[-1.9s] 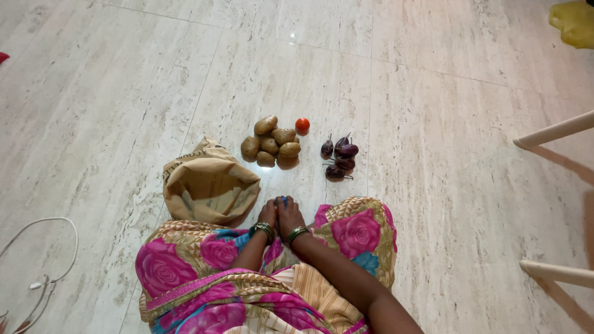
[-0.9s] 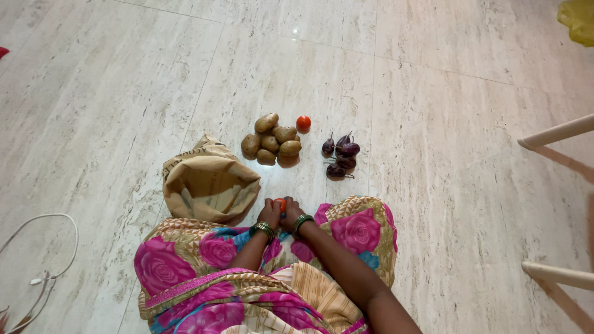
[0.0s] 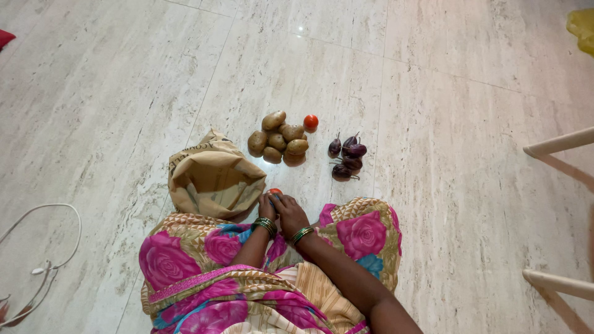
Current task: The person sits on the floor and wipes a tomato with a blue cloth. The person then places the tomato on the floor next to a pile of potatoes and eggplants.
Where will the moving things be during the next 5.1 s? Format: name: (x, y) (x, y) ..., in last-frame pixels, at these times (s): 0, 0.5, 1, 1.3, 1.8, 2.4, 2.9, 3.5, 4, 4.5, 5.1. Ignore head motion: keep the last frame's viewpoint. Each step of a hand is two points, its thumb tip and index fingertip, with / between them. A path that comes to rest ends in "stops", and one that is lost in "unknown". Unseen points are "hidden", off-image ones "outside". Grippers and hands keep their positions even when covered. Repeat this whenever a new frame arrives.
red tomato: (274, 194) (278, 208) (285, 207) (268, 198) (289, 206) (276, 202) (266, 199) (286, 203) (281, 198) (285, 201) (291, 204)
small blue cloth: (278, 197) (284, 200) (289, 195) (276, 202) (289, 191) (285, 197) (272, 202) (293, 207) (286, 208) (291, 215) (298, 208)
left hand: (266, 189)/(268, 190) (273, 194)/(273, 195) (282, 198)/(285, 191) (262, 190)/(269, 189) (286, 196)/(287, 194) (284, 199)/(283, 199) (258, 189)/(264, 193) (286, 206)/(286, 196) (283, 200)/(278, 193) (287, 198)/(279, 205) (290, 202)/(286, 199)
right hand: (280, 214)/(271, 194) (288, 202)/(281, 193) (292, 197)/(287, 190) (279, 206)/(273, 194) (288, 190)/(285, 189) (278, 219)/(284, 195) (270, 220)/(269, 198) (282, 218)/(285, 198) (283, 214)/(287, 189) (287, 225)/(286, 196) (288, 220)/(286, 198)

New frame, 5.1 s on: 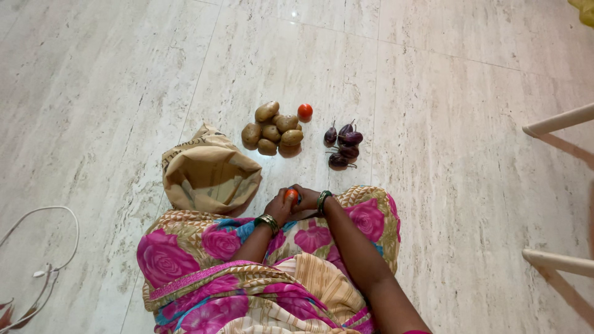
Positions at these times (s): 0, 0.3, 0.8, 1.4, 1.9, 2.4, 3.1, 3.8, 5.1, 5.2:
red tomato: (291, 196) (291, 195) (290, 195) (290, 196) (282, 192) (274, 188) (279, 194) (275, 193) (284, 197) (286, 195)
small blue cloth: (299, 199) (298, 200) (296, 201) (295, 201) (278, 188) (281, 197) (284, 193) (281, 194) (284, 203) (289, 200)
left hand: (290, 194)/(286, 191) (282, 191)/(277, 197) (285, 194)/(286, 189) (288, 196)/(285, 190) (269, 180)/(274, 184) (266, 176)/(262, 175) (273, 181)/(274, 186) (269, 182)/(269, 184) (280, 188)/(278, 188) (283, 189)/(282, 188)
right hand: (289, 212)/(287, 190) (284, 210)/(282, 187) (288, 210)/(289, 188) (288, 212)/(286, 187) (278, 208)/(278, 182) (276, 200)/(281, 178) (285, 199)/(283, 180) (285, 201)/(279, 181) (277, 215)/(284, 194) (282, 214)/(283, 194)

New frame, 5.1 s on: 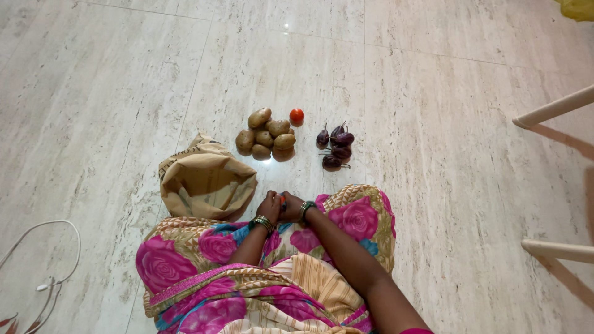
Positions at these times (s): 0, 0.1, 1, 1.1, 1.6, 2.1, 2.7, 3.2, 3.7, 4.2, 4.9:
small blue cloth: (283, 208) (288, 204) (287, 203) (283, 205) (278, 204) (267, 195) (277, 210) (274, 208) (280, 205) (281, 206) (275, 209)
left hand: (278, 193)/(276, 193) (281, 194)/(280, 193) (278, 190)/(278, 190) (276, 189)/(274, 189) (274, 189)/(273, 190) (260, 185)/(266, 187) (271, 188)/(273, 190) (269, 188)/(269, 190) (281, 196)/(276, 190) (277, 189)/(268, 197) (270, 189)/(260, 198)
right hand: (276, 220)/(283, 198) (281, 218)/(281, 199) (279, 216)/(280, 194) (276, 214)/(278, 189) (272, 217)/(273, 192) (268, 213)/(263, 190) (274, 211)/(276, 185) (271, 213)/(270, 186) (273, 218)/(272, 195) (273, 216)/(272, 196) (270, 216)/(269, 190)

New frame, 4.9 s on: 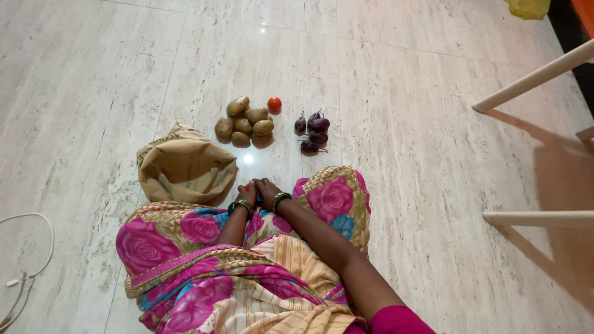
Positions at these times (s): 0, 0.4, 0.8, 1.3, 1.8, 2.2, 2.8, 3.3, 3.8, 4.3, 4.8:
red tomato: hidden hidden (259, 183) (260, 182) (261, 181) (261, 181) (262, 184) (262, 186) (265, 189) (267, 192) (243, 188)
small blue cloth: (259, 198) (255, 182) (264, 189) (255, 202) (264, 197) (268, 186) (268, 190) (268, 193) (270, 197) (273, 198) (250, 184)
left hand: (253, 178)/(243, 189) (253, 178)/(246, 177) (258, 180)/(255, 174) (247, 180)/(246, 189) (257, 177)/(252, 187) (260, 182)/(258, 172) (259, 183)/(257, 177) (262, 184)/(257, 179) (266, 189)/(259, 183) (266, 190)/(261, 191) (232, 184)/(246, 185)
right hand: (254, 205)/(252, 179) (251, 205)/(249, 176) (255, 200)/(252, 172) (253, 204)/(248, 178) (257, 198)/(255, 176) (258, 196)/(259, 177) (257, 198)/(259, 177) (258, 201)/(259, 181) (261, 204)/(263, 183) (264, 206)/(265, 187) (253, 203)/(247, 178)

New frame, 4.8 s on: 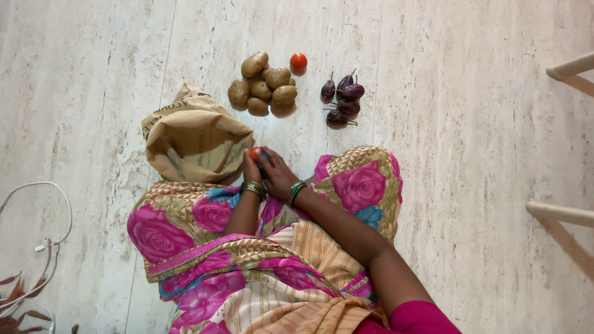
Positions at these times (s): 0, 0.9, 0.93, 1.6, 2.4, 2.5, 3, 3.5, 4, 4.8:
red tomato: (255, 154) (279, 163) (280, 163) (277, 163) (274, 162) (275, 162) (280, 164) hidden hidden (255, 155)
small blue cloth: (263, 158) (279, 149) (279, 150) (275, 147) (277, 156) (272, 158) (279, 172) (273, 157) (264, 158) (261, 160)
left hand: (243, 150)/(259, 149) (274, 155)/(272, 157) (272, 154)/(271, 156) (269, 155)/(271, 154) (271, 156)/(271, 160) (257, 150)/(262, 154) (274, 158)/(275, 157) (263, 151)/(265, 152) (253, 149)/(258, 148) (248, 147)/(249, 146)
right hand: (266, 177)/(259, 152) (284, 152)/(274, 145) (284, 152)/(274, 145) (279, 151)/(271, 144) (274, 177)/(275, 151) (270, 176)/(266, 153) (276, 181)/(279, 158) (269, 177)/(268, 151) (264, 178)/(260, 153) (262, 179)/(257, 156)

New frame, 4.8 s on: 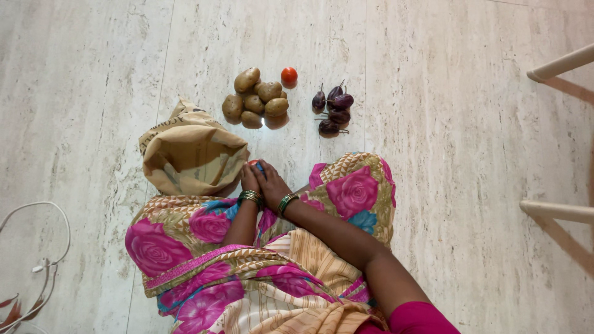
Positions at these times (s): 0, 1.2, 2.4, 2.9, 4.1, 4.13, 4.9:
red tomato: (253, 164) (276, 171) hidden (269, 170) hidden hidden hidden
small blue cloth: (259, 168) (280, 179) (264, 165) (272, 182) (268, 158) (270, 155) (266, 162)
left hand: (246, 157)/(247, 156) (273, 166)/(271, 168) (249, 156)/(259, 158) (263, 160)/(264, 162) (257, 154)/(263, 156) (260, 156)/(264, 158) (263, 157)/(261, 153)
right hand: (260, 187)/(254, 164) (277, 192)/(275, 167) (263, 186)/(257, 160) (268, 187)/(268, 154) (268, 177)/(261, 152) (269, 176)/(263, 151) (268, 185)/(259, 158)

